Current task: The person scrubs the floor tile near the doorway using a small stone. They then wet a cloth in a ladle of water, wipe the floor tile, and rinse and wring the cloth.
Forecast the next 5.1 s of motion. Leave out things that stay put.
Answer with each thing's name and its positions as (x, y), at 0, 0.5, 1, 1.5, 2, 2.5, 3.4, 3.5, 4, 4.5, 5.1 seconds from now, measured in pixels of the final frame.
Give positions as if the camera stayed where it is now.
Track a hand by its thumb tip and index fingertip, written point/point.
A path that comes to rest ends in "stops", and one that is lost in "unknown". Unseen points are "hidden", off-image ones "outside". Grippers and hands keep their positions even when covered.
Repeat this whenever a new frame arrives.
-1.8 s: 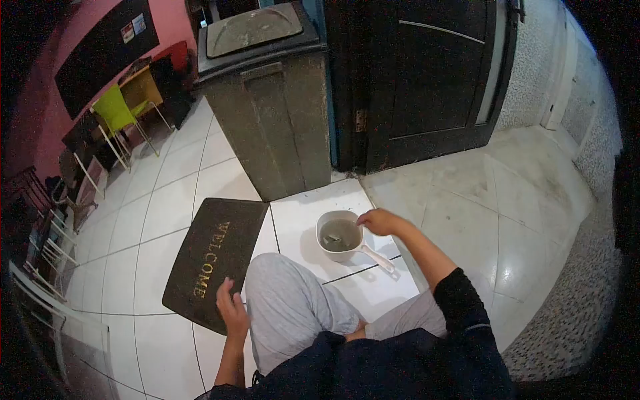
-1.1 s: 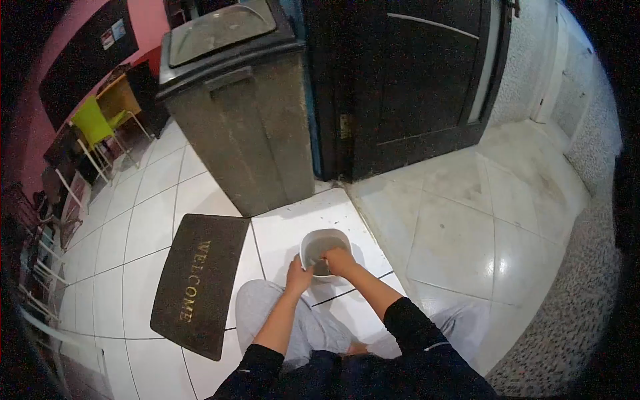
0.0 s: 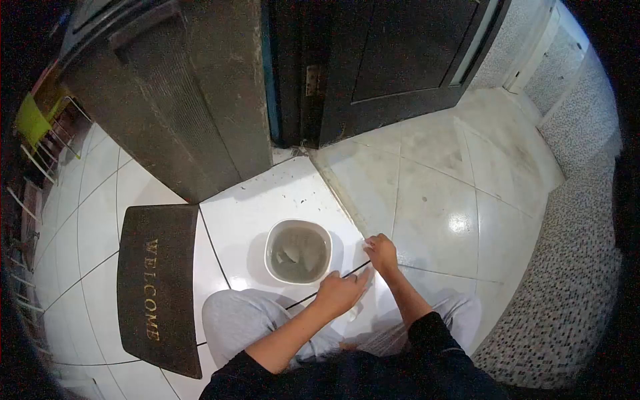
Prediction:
small pale scrubbing stone: (366, 245) (365, 238) (364, 237) (361, 231) (356, 224) (350, 217) (352, 217) (355, 220) (357, 230) (367, 247) (365, 250)
left hand: (363, 290)/(365, 271) (368, 306)/(371, 292) (369, 304)/(369, 294) (369, 305)/(368, 296) (368, 306)/(367, 298) (367, 306)/(367, 298) (369, 307)/(366, 299) (367, 305)/(366, 297) (367, 306)/(366, 298) (365, 304)/(363, 300) (368, 309)/(364, 301)
right hand: (366, 249)/(368, 243) (363, 241)/(363, 236) (364, 239)/(366, 237) (362, 235)/(361, 231) (357, 227)/(359, 222) (351, 220)/(353, 217) (355, 221)/(358, 216) (356, 222)/(359, 215) (357, 231)/(359, 225) (369, 248)/(370, 244) (368, 254)/(367, 251)

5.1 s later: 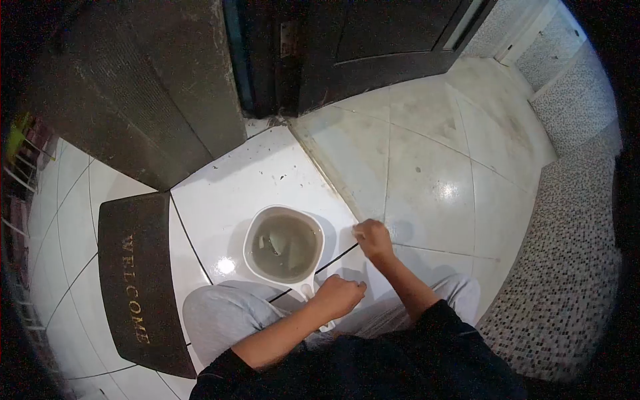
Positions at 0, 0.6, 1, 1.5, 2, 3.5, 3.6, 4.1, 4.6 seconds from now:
small pale scrubbing stone: (355, 230) (355, 228) (355, 224) (355, 223) (331, 237) (353, 230) (355, 223) (353, 223) (356, 228)
left hand: (362, 298)/(358, 289) (361, 297)/(356, 291) (361, 297)/(356, 290) (360, 298)/(355, 290) (348, 302)/(340, 293) stops
right hand: (359, 234)/(358, 231) (357, 232)/(357, 231) (359, 230)/(357, 229) (358, 229)/(355, 228) (333, 246)/(331, 244) (359, 233)/(356, 231) (359, 229)/(357, 227) (359, 229)/(353, 226) (358, 232)/(359, 232)

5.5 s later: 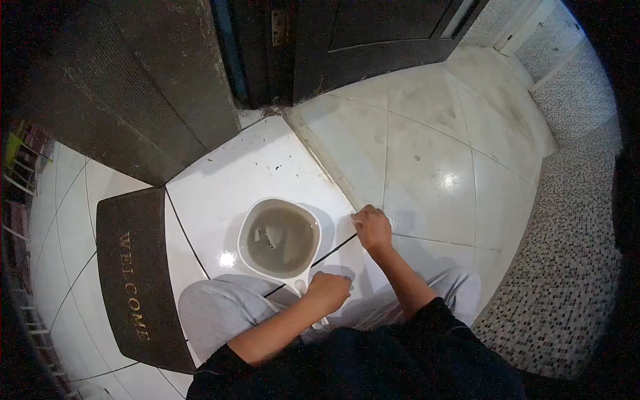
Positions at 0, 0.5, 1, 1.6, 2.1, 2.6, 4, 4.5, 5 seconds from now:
right hand: (359, 220)/(356, 219) (360, 214)/(359, 209) (356, 211)/(357, 205) (355, 224)/(357, 224) (354, 221)/(356, 221) (356, 222)/(355, 222) (353, 227)/(352, 227) (352, 223)/(354, 224) (361, 227)/(360, 228)

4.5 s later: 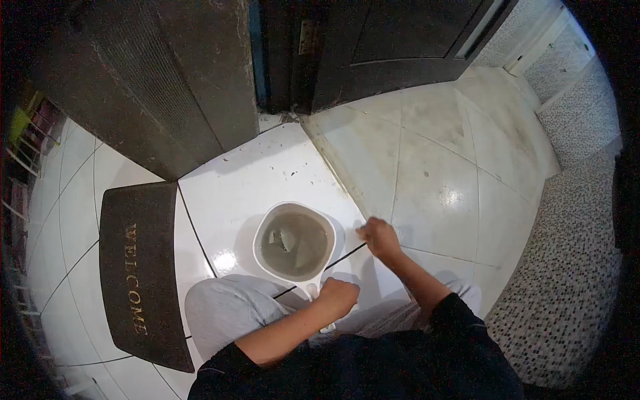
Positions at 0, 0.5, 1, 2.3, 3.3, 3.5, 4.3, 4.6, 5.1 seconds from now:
white plastic water ladle: (294, 244) (294, 244) (294, 244) (294, 244) (294, 244) (294, 244) (284, 242) (243, 235) (210, 235)
small pale scrubbing stone: (359, 231) (367, 235) (367, 232) (338, 204) (326, 192) (334, 212) (429, 236) (426, 236) (400, 240)
left hand: (355, 303)/(349, 294) (356, 303)/(349, 294) (355, 303)/(349, 293) (354, 305)/(348, 296) (358, 301)/(353, 293) (359, 296)/(362, 282) (313, 289)/(278, 267) (287, 268)/(253, 253) (273, 268)/(232, 261)
right hand: (362, 233)/(364, 233) (371, 237)/(370, 237) (371, 231)/(373, 233) (342, 207)/(340, 206) (330, 199)/(330, 200) (339, 214)/(339, 216) (427, 243)/(432, 227) (421, 243)/(428, 228) (399, 243)/(404, 229)

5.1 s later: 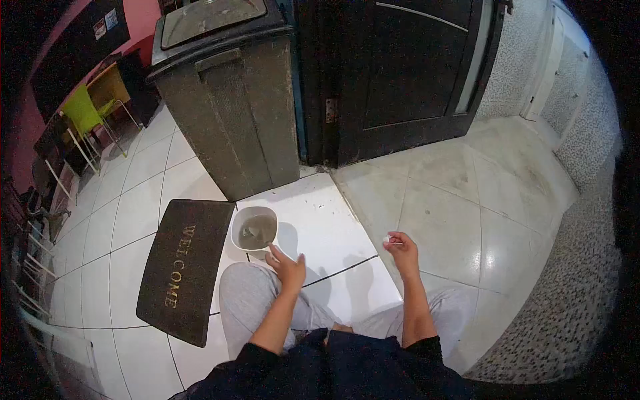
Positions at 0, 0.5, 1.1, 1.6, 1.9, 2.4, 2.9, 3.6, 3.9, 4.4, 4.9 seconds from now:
small pale scrubbing stone: (386, 241) (364, 248) (353, 215) (351, 211) (357, 223) (356, 222) (357, 223) (349, 205) (355, 217) (353, 214) (352, 211)
left hand: (295, 256)/(268, 243) (354, 278)/(356, 273) (357, 274)/(361, 271) (360, 275)/(363, 272) stops
right hand: (385, 243)/(389, 234) (363, 249)/(365, 247) (356, 217)/(358, 217) (350, 212)/(353, 213) (354, 224)/(358, 223) (354, 221)/(357, 221) (356, 223)/(358, 222) (349, 207)/(352, 207) (354, 219)/(358, 219) (353, 214)/(357, 215) (351, 211)/(355, 211)

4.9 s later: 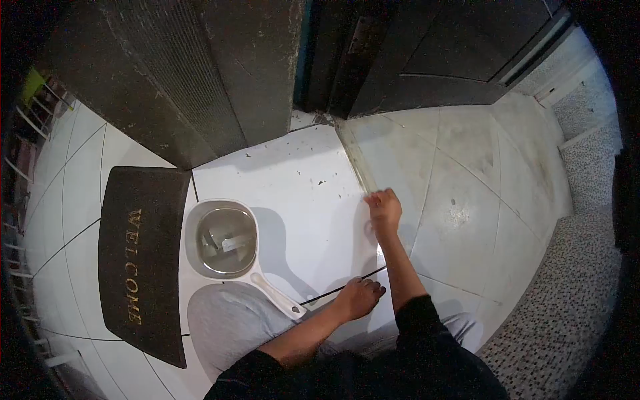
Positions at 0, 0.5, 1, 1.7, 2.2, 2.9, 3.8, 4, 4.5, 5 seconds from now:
small pale scrubbing stone: (368, 197) (359, 193) (362, 196) (362, 193) (350, 180) (339, 213) (341, 229) (344, 193) (356, 199) (363, 213)
right hand: (367, 197)/(372, 198) (359, 196)/(364, 197) (361, 199)/(367, 200) (360, 197)/(365, 198) (348, 183)/(353, 182) (335, 213)/(340, 211) (340, 232)/(346, 231) (343, 193)/(348, 194) (358, 202)/(360, 203) (362, 214)/(364, 215)

